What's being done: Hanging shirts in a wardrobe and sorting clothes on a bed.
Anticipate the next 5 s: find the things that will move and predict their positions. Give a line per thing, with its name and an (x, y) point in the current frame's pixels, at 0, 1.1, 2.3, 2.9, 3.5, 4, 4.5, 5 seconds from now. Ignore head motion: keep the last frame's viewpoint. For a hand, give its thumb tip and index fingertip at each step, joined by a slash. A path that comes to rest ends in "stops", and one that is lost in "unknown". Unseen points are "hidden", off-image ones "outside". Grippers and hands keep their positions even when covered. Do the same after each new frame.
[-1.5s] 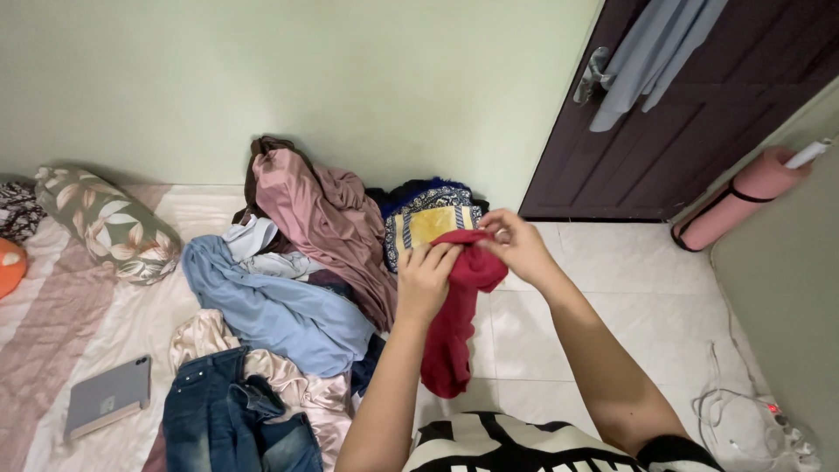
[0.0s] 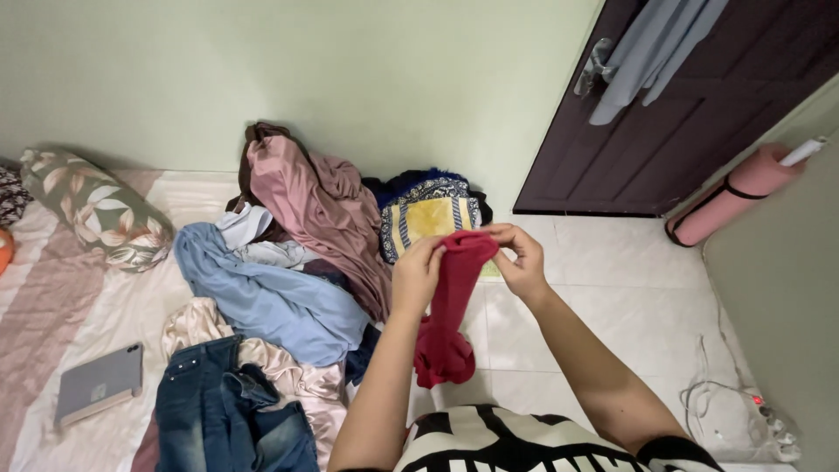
red shirt: (450, 302) (455, 299) (464, 296) (457, 304) (443, 323) (437, 314) (432, 316) (409, 233)
left hand: (445, 251)/(445, 240) (449, 255)/(451, 249) (473, 255)/(469, 257) (453, 241)/(451, 235) (451, 260)/(451, 256) (412, 246)/(412, 238) (446, 274)/(435, 265) (370, 176)/(380, 171)
right hand: (491, 245)/(491, 241) (483, 223)/(470, 233) (500, 220)/(503, 218) (474, 238)/(473, 233) (466, 281)/(464, 269) (474, 268)/(473, 259) (452, 262)/(452, 252) (445, 316)/(447, 267)

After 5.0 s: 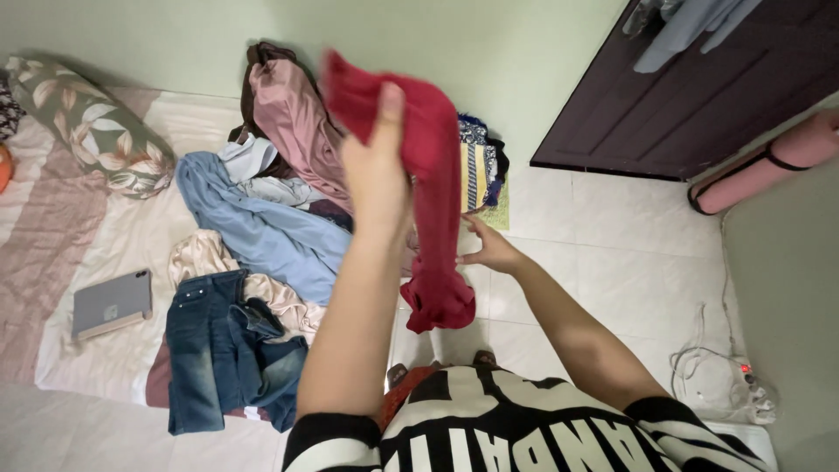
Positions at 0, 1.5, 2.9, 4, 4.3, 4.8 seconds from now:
red shirt: (430, 170) (420, 217) (485, 249) (441, 271) (441, 277) (455, 259)
left hand: (390, 98)/(401, 94) (388, 173)/(401, 162) (456, 253)/(445, 222) (463, 192)/(469, 199) (456, 194)/(458, 209) (415, 246)/(398, 196)
right hand: (454, 263)/(460, 212) (456, 262)/(461, 269) (526, 196)/(508, 188) (467, 242)/(471, 234) (460, 255)/(474, 225) (492, 208)/(476, 207)

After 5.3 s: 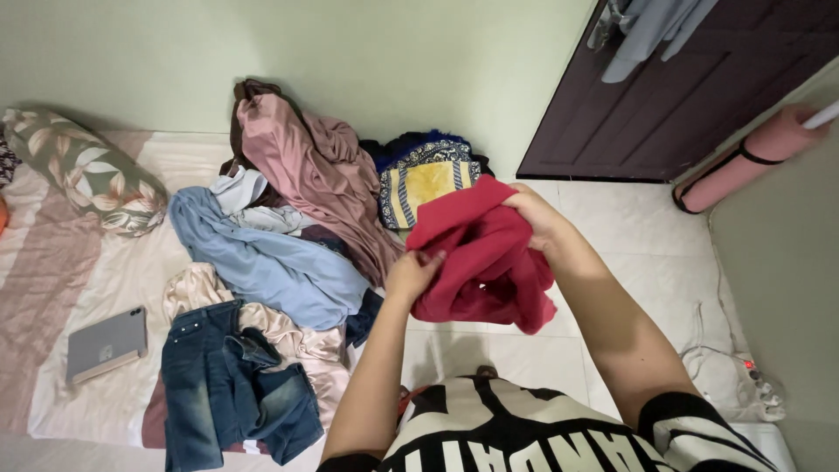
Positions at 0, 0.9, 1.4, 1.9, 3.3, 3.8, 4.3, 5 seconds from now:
red shirt: (480, 256) (456, 268) (429, 298) (429, 280) (435, 291) (431, 283) (449, 291) (448, 290)
left hand: (439, 254)/(421, 266) (419, 228)/(427, 216) (412, 230)/(419, 219) (370, 235)/(378, 228) (437, 230)/(440, 234) (407, 236)/(403, 239) (450, 250)/(442, 241) (446, 222)/(453, 227)
right hand: (490, 196)/(477, 201) (504, 210)/(519, 198) (437, 275)/(425, 254) (473, 217)/(469, 212) (464, 266)/(452, 251) (466, 233)/(463, 229) (474, 227)/(470, 224) (472, 258)/(465, 236)

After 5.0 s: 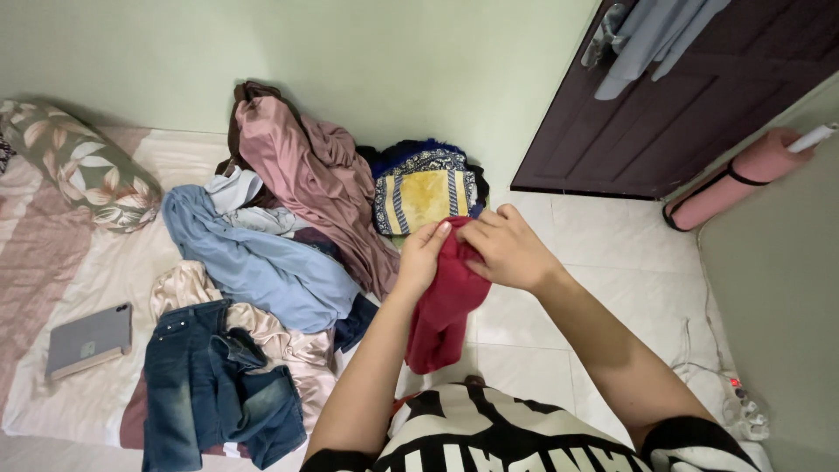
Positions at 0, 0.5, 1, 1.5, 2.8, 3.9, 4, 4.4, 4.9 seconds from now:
left hand: (444, 225)/(451, 231) (434, 225)/(449, 229) (462, 254)/(443, 251) (441, 232)/(455, 233) (455, 242)/(451, 233) (450, 235)/(450, 241) (455, 240)/(450, 236) (457, 239)/(452, 228) (424, 220)/(438, 221)
right hand: (469, 261)/(463, 239) (458, 267)/(464, 263) (492, 213)/(482, 215) (501, 238)/(506, 235) (482, 209)/(485, 207) (511, 212)/(504, 207) (508, 209)/(504, 208) (493, 213)/(486, 209) (465, 255)/(453, 233)

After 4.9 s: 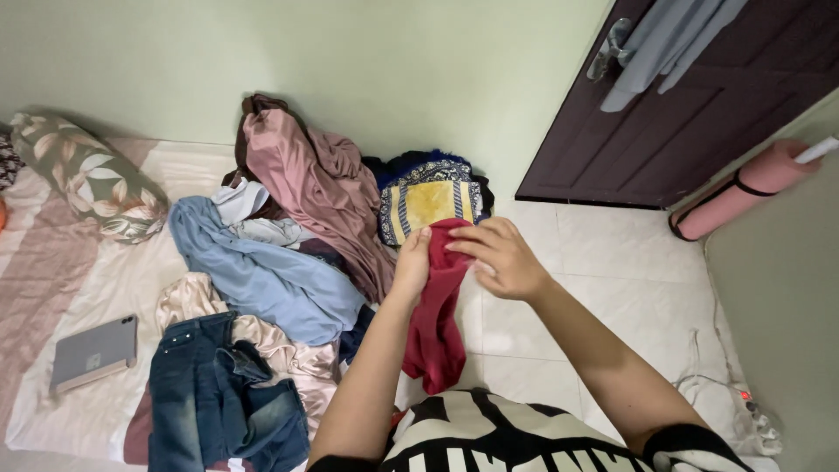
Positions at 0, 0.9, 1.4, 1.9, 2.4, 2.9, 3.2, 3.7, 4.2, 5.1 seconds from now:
red shirt: (438, 304) (447, 298) (447, 296) (448, 307) (444, 317) (447, 318) (444, 313) (419, 311) (393, 302) (362, 300)
left hand: (425, 229)/(440, 230) (436, 233)/(439, 225) (438, 225)/(451, 224) (452, 237)/(453, 228) (461, 262)/(449, 243) (437, 253)/(436, 245) (419, 243)/(418, 237) (384, 233)/(397, 226) (291, 286)/(285, 285) (339, 240)/(356, 253)
right hand: (466, 265)/(454, 243) (489, 211)/(482, 212) (487, 218)/(479, 221) (487, 232)/(480, 236) (476, 238)/(471, 242) (459, 248)/(459, 250) (460, 249)/(461, 251) (419, 310)/(410, 263) (405, 241)/(396, 246) (408, 326)/(416, 267)

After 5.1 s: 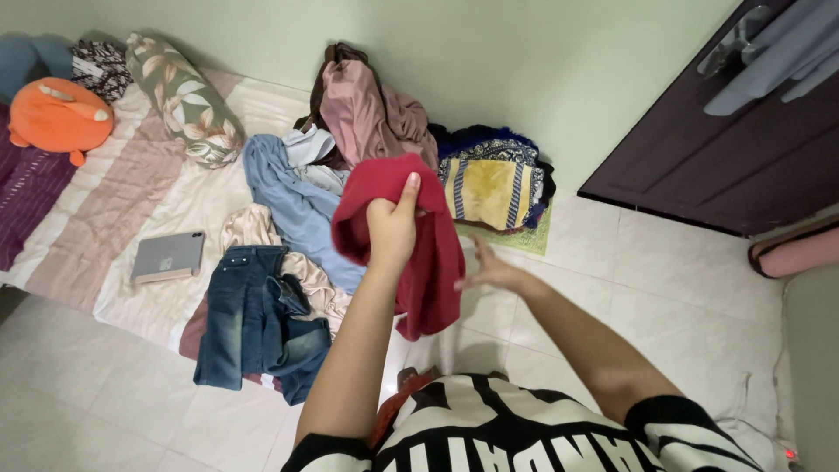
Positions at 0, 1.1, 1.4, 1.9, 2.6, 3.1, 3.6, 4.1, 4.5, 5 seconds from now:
red shirt: (422, 241) (499, 228) (502, 249) (473, 285) (533, 291) (616, 320) (789, 335) outside outside outside
left hand: (412, 177)/(424, 195) (487, 248)/(444, 206) (457, 227)/(462, 218) (478, 229)/(483, 227) (559, 254)/(567, 251) (649, 280)/(662, 279) (778, 276)/(787, 274) outside outside outside
right hand: (454, 283)/(471, 228) (520, 143)/(512, 147) (552, 148)/(544, 158) (497, 268)/(485, 266) (546, 275)/(538, 270) (623, 311)/(609, 302) outside outside outside outside

